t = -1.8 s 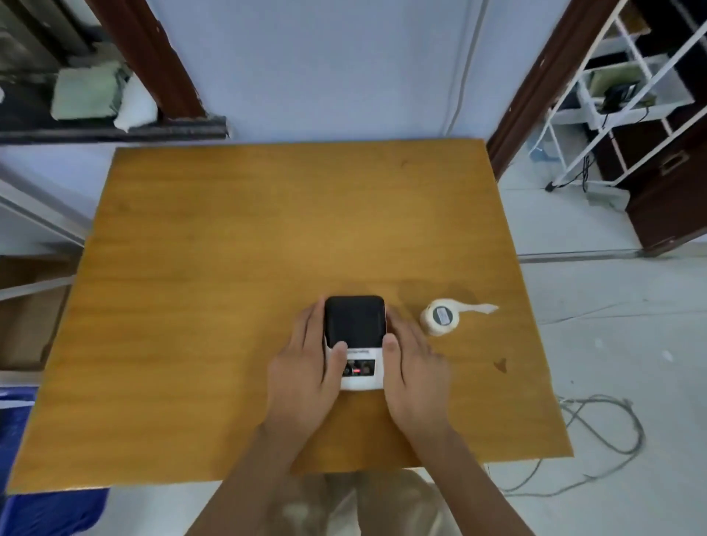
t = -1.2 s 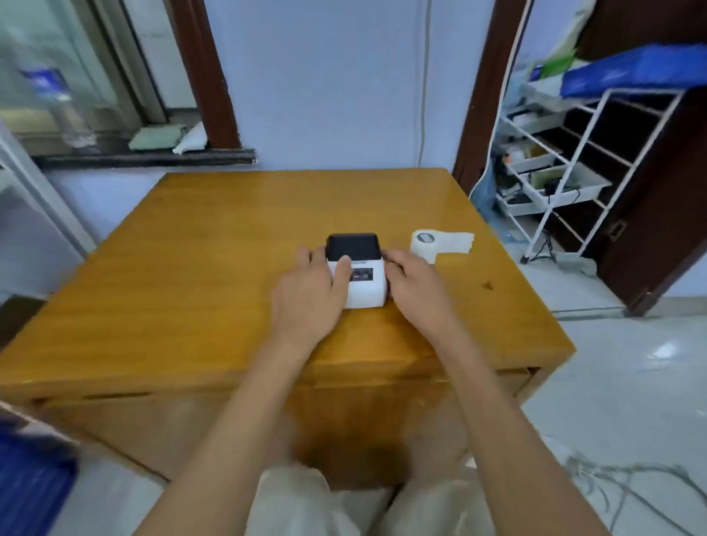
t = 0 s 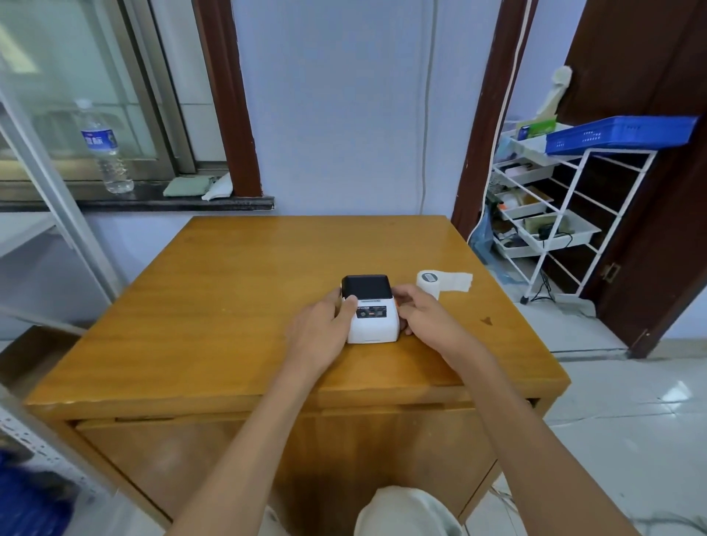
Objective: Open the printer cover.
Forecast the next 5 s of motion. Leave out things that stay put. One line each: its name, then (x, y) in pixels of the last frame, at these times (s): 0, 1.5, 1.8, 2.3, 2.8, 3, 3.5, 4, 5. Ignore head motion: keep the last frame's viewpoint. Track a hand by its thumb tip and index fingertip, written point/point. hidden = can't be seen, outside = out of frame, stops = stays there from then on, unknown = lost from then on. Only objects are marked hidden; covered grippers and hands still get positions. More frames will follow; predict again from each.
right hand: (407, 312)/(389, 295) (404, 308)/(388, 271) (403, 310)/(388, 272) (399, 308)/(386, 272) (401, 304)/(390, 273) (389, 289)/(392, 265) (383, 290)/(387, 267) (383, 290)/(387, 266) (377, 238)/(377, 268)

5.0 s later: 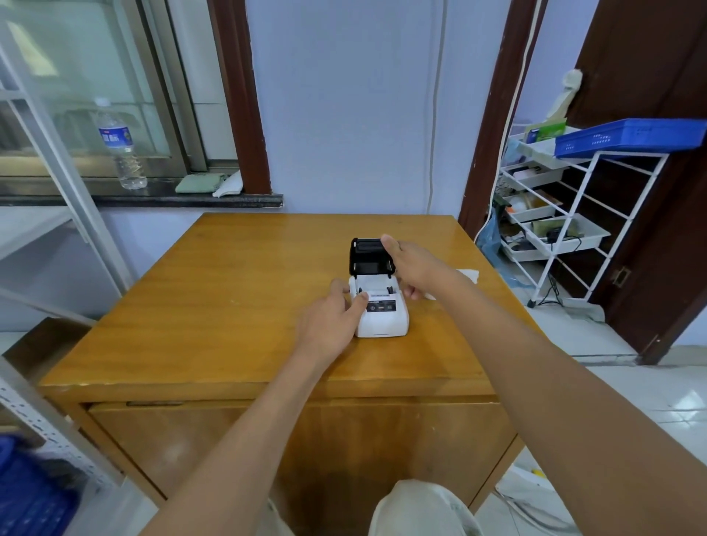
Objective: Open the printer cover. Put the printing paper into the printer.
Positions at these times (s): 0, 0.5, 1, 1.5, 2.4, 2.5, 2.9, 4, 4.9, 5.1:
small white paper core: hidden hidden hidden (370, 284) (399, 236) (430, 228) (471, 259) (450, 273) hidden hidden
left hand: (362, 290)/(351, 294) (362, 291)/(351, 296) (364, 290)/(350, 284) (363, 291)/(367, 292) (366, 292)/(364, 298) stops
right hand: (383, 233)/(383, 264) (382, 229)/(385, 270) (400, 253)/(387, 242) (373, 277)/(378, 290) (399, 239)/(406, 236) (430, 229)/(437, 229) (470, 261)/(478, 262) (447, 287)/(452, 274) (434, 285)/(426, 266) (431, 285)/(423, 265)

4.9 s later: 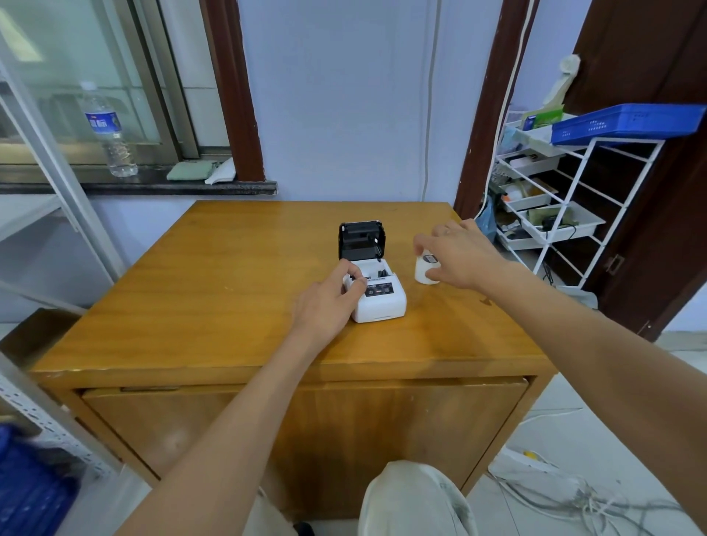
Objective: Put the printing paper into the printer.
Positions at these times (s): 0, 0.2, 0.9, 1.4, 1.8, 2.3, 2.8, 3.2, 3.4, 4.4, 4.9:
white label paper roll: (428, 269) (422, 268) (391, 226) (374, 262) (346, 268) (338, 285) (346, 285) (351, 300) (341, 311) (372, 288) (370, 316)
left hand: (359, 275)/(358, 282) (359, 274)/(358, 282) (343, 261)/(338, 253) (384, 299)/(368, 251) (358, 285)/(347, 251) (362, 279)/(341, 251) (367, 280)/(346, 253) (374, 281)/(350, 258) (375, 280)/(353, 261) (355, 282)/(349, 271) (372, 239)/(393, 261)
right hand: (429, 271)/(420, 252) (426, 270)/(417, 250) (391, 249)/(391, 216) (365, 275)/(388, 251) (354, 263)/(369, 251) (407, 236)/(430, 211) (414, 239)/(440, 207) (404, 266)/(435, 236) (375, 250)/(384, 243) (378, 267)/(399, 249) (353, 280)/(386, 259)

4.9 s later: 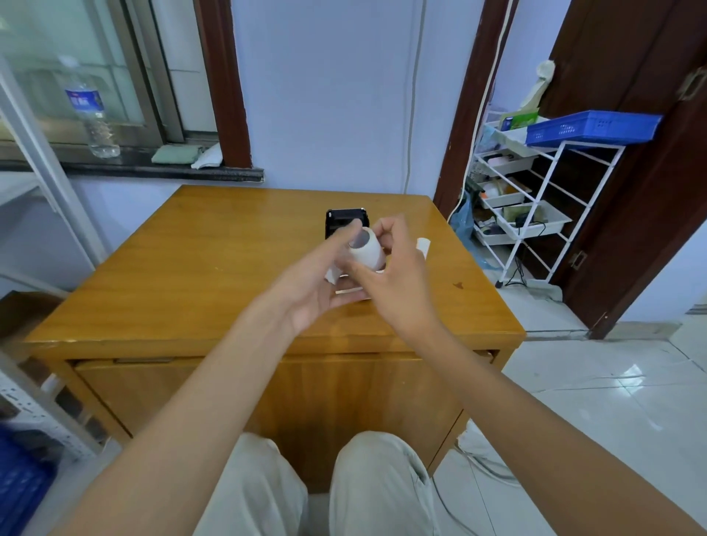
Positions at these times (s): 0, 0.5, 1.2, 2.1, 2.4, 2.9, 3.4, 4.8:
white label paper roll: (366, 249) (366, 243) (363, 250) (348, 252) (366, 244) (356, 248) (349, 251) (351, 253)
left hand: (359, 221)/(376, 243) (346, 247)/(365, 254) (368, 246)/(368, 250) (364, 257)/(348, 250) (370, 264)/(364, 242) (339, 263)/(350, 257) (341, 265)/(340, 260) (341, 267)/(340, 259)
right hand: (340, 258)/(370, 239) (349, 255)/(364, 233) (369, 266)/(372, 235) (348, 249)/(357, 242) (370, 241)/(378, 232) (358, 243)/(363, 239) (347, 248)/(361, 244) (353, 254)/(356, 248)

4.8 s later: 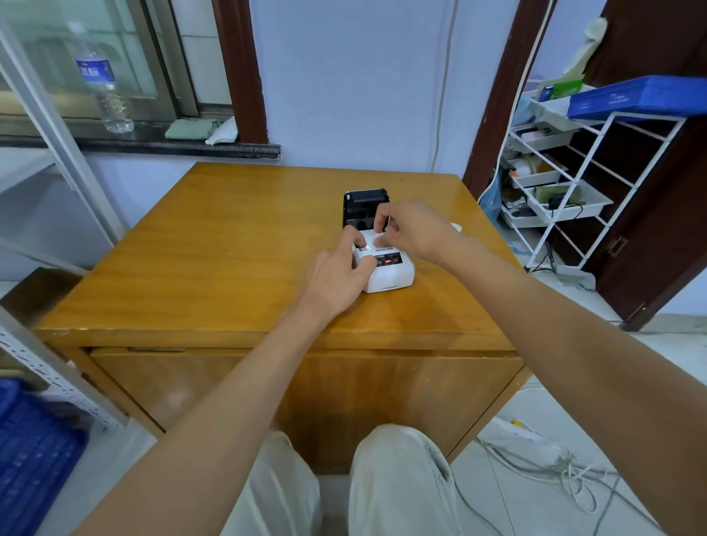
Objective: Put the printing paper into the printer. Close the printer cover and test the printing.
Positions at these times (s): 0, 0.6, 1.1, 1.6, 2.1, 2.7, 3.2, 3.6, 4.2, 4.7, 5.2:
left hand: (363, 256)/(362, 246) (362, 253)/(358, 236) (368, 243)/(360, 231) (385, 256)/(353, 226) (383, 257)/(337, 220) (378, 251)/(342, 226) (375, 252)/(350, 223) (371, 251)/(352, 221) (374, 250)/(353, 224) (375, 248)/(354, 221) (353, 239)/(358, 221)
right hand: (376, 241)/(379, 234) (385, 254)/(381, 245) (393, 278)/(387, 257) (402, 238)/(401, 244) (383, 196)/(378, 196) (383, 233)/(378, 230) (385, 238)/(378, 228) (379, 240)/(367, 225) stops

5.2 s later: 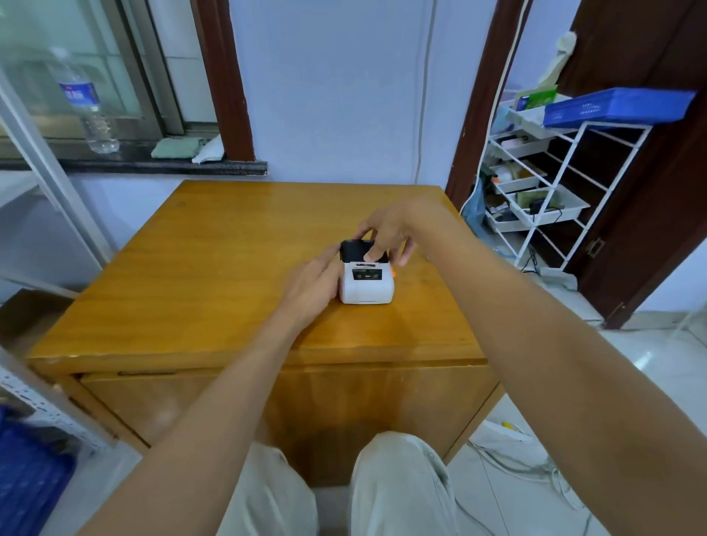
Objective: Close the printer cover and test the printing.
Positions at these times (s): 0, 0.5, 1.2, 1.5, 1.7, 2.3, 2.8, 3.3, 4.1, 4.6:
left hand: (340, 257)/(346, 238) (360, 263)/(340, 239) (358, 266)/(340, 240) stops
right hand: (369, 261)/(354, 242) (392, 259)/(387, 240) (382, 264)/(387, 236) (384, 264)/(387, 235) (384, 264)/(386, 236) (375, 269)/(389, 240) (376, 266)/(384, 241) (379, 268)/(383, 242) (380, 266)/(383, 242) (374, 267)/(382, 243)

